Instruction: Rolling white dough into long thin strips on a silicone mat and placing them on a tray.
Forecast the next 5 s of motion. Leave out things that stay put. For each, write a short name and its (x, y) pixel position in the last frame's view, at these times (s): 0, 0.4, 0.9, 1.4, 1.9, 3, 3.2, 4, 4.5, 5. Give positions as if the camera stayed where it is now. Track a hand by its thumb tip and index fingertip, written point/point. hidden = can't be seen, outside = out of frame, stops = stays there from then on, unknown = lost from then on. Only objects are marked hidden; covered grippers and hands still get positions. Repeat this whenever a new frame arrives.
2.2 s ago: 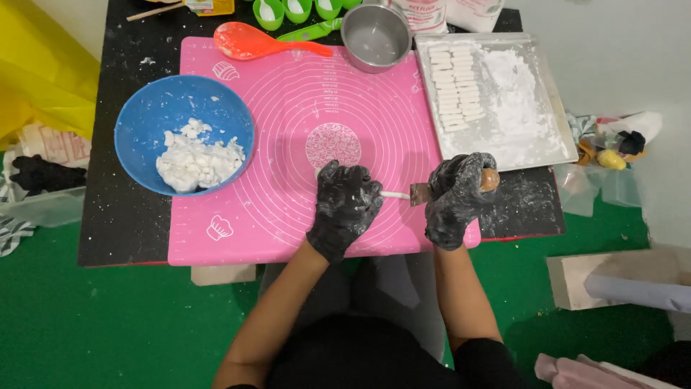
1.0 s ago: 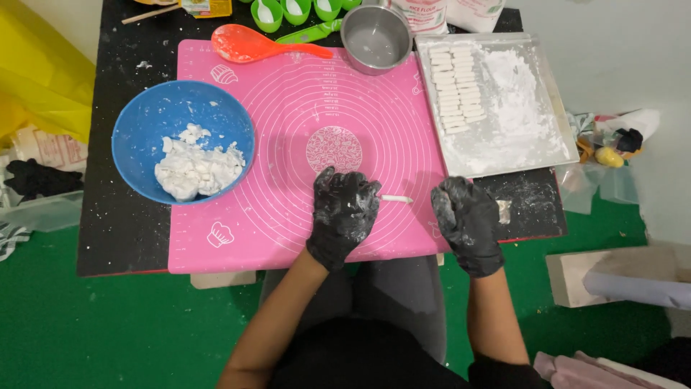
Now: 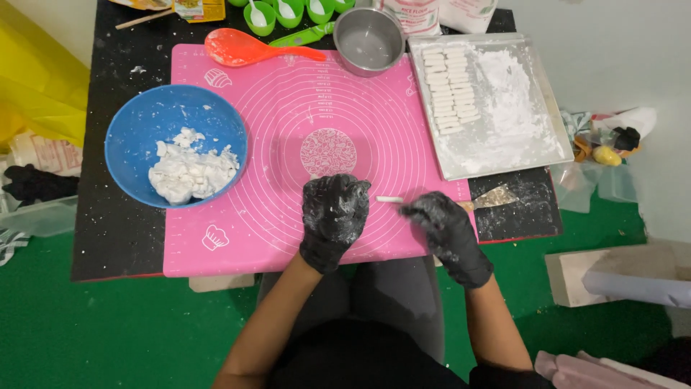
short white dough stick: (390, 200) (390, 200) (386, 199) (387, 219) (480, 139) (476, 121) (470, 122) (470, 122) (470, 122) hidden
tiny white dough scrap: hidden hidden hidden hidden hidden hidden hidden hidden (315, 180) (302, 183)
left hand: (365, 187)/(357, 192) (359, 187)/(353, 178) (361, 190)/(354, 180) (362, 190)/(354, 179) (362, 190)/(354, 180) (360, 194)/(349, 180) (361, 192)/(349, 178) (355, 187)/(355, 172) (290, 184)/(288, 166) (287, 191)/(286, 170)
right hand: (405, 216)/(406, 209) (415, 188)/(405, 168) (398, 207)/(380, 176) (383, 221)/(378, 206) (485, 134)/(485, 120) (468, 121)/(474, 111) (479, 113)/(482, 107) (518, 116)/(520, 108) (402, 204)/(396, 183) (314, 192)/(309, 180)

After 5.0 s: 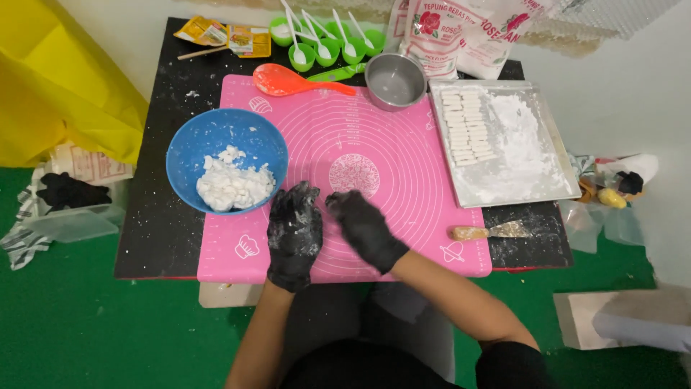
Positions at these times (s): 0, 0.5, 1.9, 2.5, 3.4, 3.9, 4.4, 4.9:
lump of white dough: hidden hidden hidden (255, 193) (390, 212) (393, 209) (393, 206) (401, 207)
small white dough chunk: hidden hidden hidden hidden hidden hidden (335, 193) (272, 160)
left hand: (317, 208)/(317, 189) (312, 204)/(310, 181) (259, 200)/(226, 199) (258, 209)/(227, 208) (314, 212)/(300, 193) (390, 226)/(384, 204) (317, 207)/(329, 196) (351, 193)/(341, 154)
right hand: (337, 212)/(333, 201) (364, 240)/(354, 230) (236, 151)/(245, 166) (247, 183)/(251, 167) (389, 209)/(382, 196) (390, 227)/(391, 191) (398, 220)/(393, 192) (427, 135)/(419, 117)

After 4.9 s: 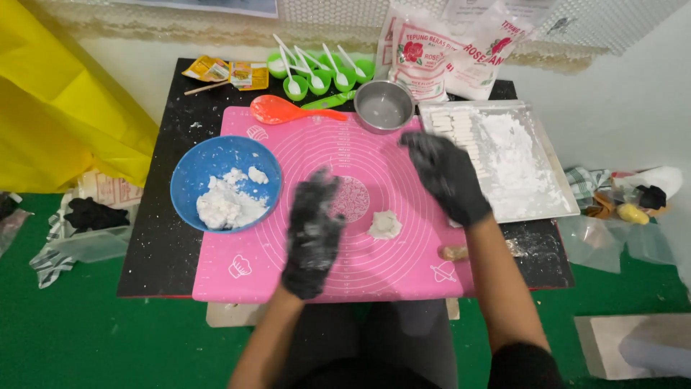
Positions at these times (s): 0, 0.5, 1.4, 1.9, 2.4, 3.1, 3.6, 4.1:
lump of white dough: (384, 225) (384, 225) (381, 224) hidden hidden hidden (381, 220) (403, 231)
left hand: (332, 212)/(321, 175) (362, 222)/(363, 186) (360, 219)/(371, 198) (350, 213)/(359, 194) (359, 215)/(364, 197) (376, 222)/(379, 203) (367, 219)/(373, 201) (349, 226)/(341, 197)
right hand: (404, 155)/(398, 138) (382, 102)/(378, 107) (395, 231)/(391, 223) (395, 220)/(394, 200) (384, 226)/(381, 208) (384, 228)/(379, 213) (380, 229)/(390, 215) (401, 214)/(402, 220)

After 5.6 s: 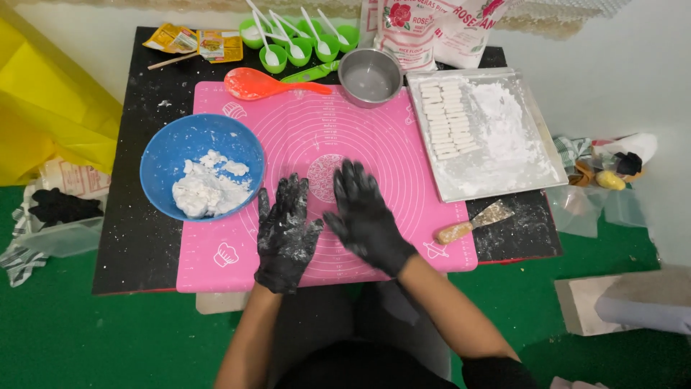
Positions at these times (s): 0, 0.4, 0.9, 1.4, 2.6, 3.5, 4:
left hand: (326, 219)/(306, 180) (326, 219)/(305, 179) (318, 226)/(300, 180) (323, 220)/(300, 180) (326, 229)/(302, 181) (323, 225)/(299, 180) (245, 225)/(270, 179)
right hand: (325, 218)/(337, 170) (369, 201)/(378, 161) (350, 173)/(369, 132) (316, 208)/(326, 167) (357, 217)/(375, 180) (324, 213)/(343, 165) (327, 166)/(338, 127)

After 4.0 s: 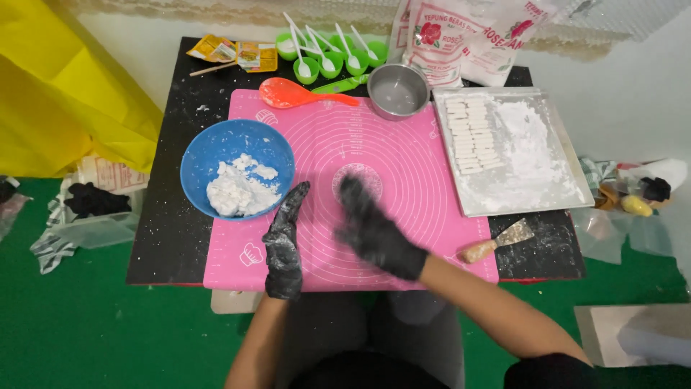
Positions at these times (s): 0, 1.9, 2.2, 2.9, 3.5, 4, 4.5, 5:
lump of white dough: hidden (318, 262) (369, 270) (401, 261) hidden hidden hidden hidden
left hand: (269, 230)/(294, 187) (271, 216)/(298, 187) (294, 213)/(295, 187) (337, 240)/(330, 195) (430, 305)/(433, 242) (449, 238)/(437, 192) (440, 279)/(434, 227) (428, 290)/(424, 230)
right hand: (349, 176)/(362, 139) (325, 265)/(318, 243) (376, 287)/(356, 269) (415, 298)/(399, 268) (423, 224)/(410, 192) (412, 246)/(406, 212) (397, 256)/(398, 224) (387, 302)/(395, 254)

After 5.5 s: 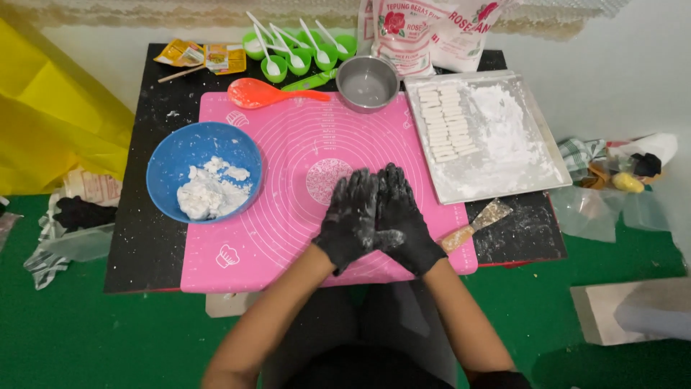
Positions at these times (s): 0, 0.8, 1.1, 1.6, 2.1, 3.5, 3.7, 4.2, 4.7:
left hand: (398, 244)/(377, 184) (398, 297)/(375, 215) (395, 295)/(365, 213) (399, 351)/(372, 252) (391, 280)/(367, 208) (387, 241)/(359, 180) (389, 297)/(364, 236) (373, 225)/(353, 177) (386, 313)/(361, 236)
right hand: (364, 259)/(368, 216) (362, 268)/(372, 220) (360, 260)/(368, 213) (363, 304)/(372, 253) (352, 273)/(364, 207) (353, 264)/(356, 203) (358, 310)/(363, 243) (356, 239)/(358, 189) (354, 290)/(360, 235)

